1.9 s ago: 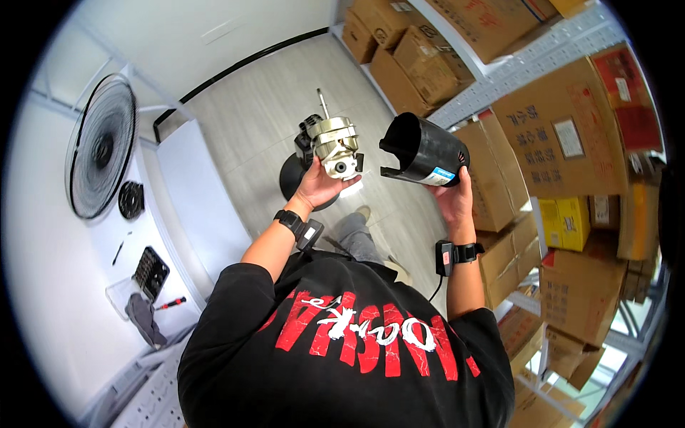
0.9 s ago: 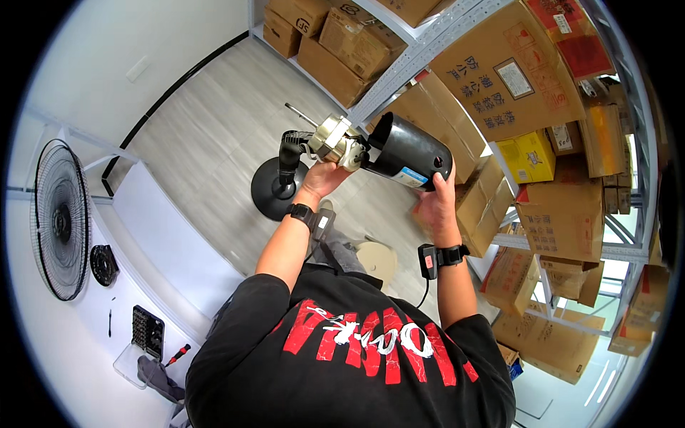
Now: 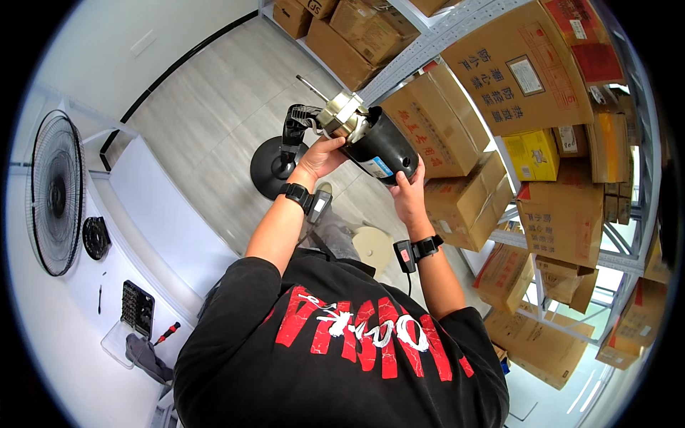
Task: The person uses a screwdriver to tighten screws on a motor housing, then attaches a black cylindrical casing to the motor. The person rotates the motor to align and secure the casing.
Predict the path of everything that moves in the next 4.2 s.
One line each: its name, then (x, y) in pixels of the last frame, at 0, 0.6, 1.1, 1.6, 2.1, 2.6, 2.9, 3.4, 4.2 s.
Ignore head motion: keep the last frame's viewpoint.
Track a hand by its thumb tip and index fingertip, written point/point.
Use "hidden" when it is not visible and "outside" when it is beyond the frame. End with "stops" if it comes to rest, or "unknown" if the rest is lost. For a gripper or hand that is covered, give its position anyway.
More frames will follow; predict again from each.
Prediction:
silver metal fan motor with shaft: (345, 118) (348, 119) (353, 120) (351, 115) (348, 116) (346, 117) (347, 116) (346, 110) (332, 110)
black cylindrical motor casing: (383, 148) (385, 147) (387, 152) (380, 147) (380, 147) (379, 148) (377, 148) (371, 143) (362, 132)
left hand: (342, 138)/(355, 125) (342, 135)/(358, 127) (348, 130)/(365, 124) (351, 131)/(361, 128) (348, 134)/(350, 134) (340, 137)/(346, 133) (340, 154)/(346, 140) (336, 144)/(346, 136) (329, 139)/(341, 136)
right hand: (398, 172)/(411, 151) (398, 178)/(413, 148) (403, 179)/(416, 148) (397, 174)/(411, 146) (397, 174)/(413, 144) (393, 177)/(410, 145) (391, 175)/(407, 146) (385, 171)/(402, 143) (373, 163)/(395, 123)

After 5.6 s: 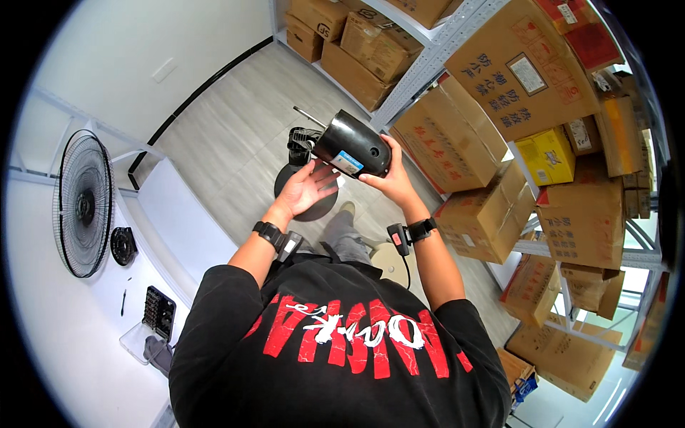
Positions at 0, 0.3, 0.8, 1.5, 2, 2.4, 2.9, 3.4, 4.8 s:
silver metal fan motor with shaft: (322, 126) (316, 126) (314, 127) (314, 119) (317, 122) (312, 138) (314, 131) (311, 122) (304, 146)
black cylindrical motor casing: (353, 146) (350, 142) (348, 143) (340, 148) (334, 157) (333, 167) (330, 163) (327, 156) (332, 167)
left hand: (315, 162)/(327, 162) (304, 127)/(312, 129) (311, 134)/(316, 134) (335, 158)/(337, 165) (337, 168)/(324, 158) (331, 180)/(310, 173) (327, 178)/(308, 167) (334, 169)/(303, 163) (344, 188)/(340, 183)
right hand: (360, 178)/(383, 135) (358, 174)/(379, 131) (356, 175)/(375, 130) (339, 189)/(378, 153) (355, 178)/(349, 154) (353, 190)/(340, 160) (348, 190)/(340, 156) (346, 176)/(337, 154) (335, 158)/(316, 167)

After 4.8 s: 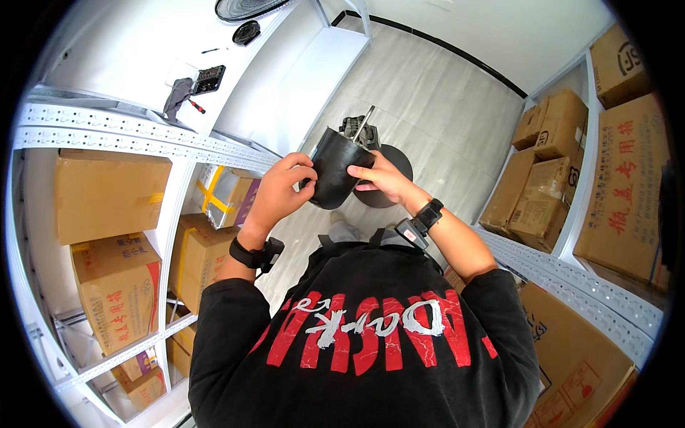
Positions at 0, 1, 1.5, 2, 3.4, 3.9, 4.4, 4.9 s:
silver metal fan motor with shaft: (355, 137) (356, 139) (357, 137) (356, 134) (357, 138) (352, 146) (327, 153) (341, 147)
black cylindrical motor casing: (336, 168) (336, 169) (340, 169) (339, 164) (335, 164) (324, 165) (297, 157) (310, 162)
left hand: (311, 183)/(312, 177) (318, 182)/(312, 154) (321, 187)/(317, 153) (330, 188)/(318, 150) (330, 195)/(310, 150) (315, 192)/(297, 152) (280, 172)/(276, 147) (295, 179)/(283, 159)
right hand: (347, 169)/(346, 159) (349, 169)/(348, 158) (354, 166)/(353, 156) (355, 164)/(362, 153) (381, 154)/(382, 117) (362, 145)/(364, 128) (358, 153)/(366, 125) (359, 154)/(357, 128)

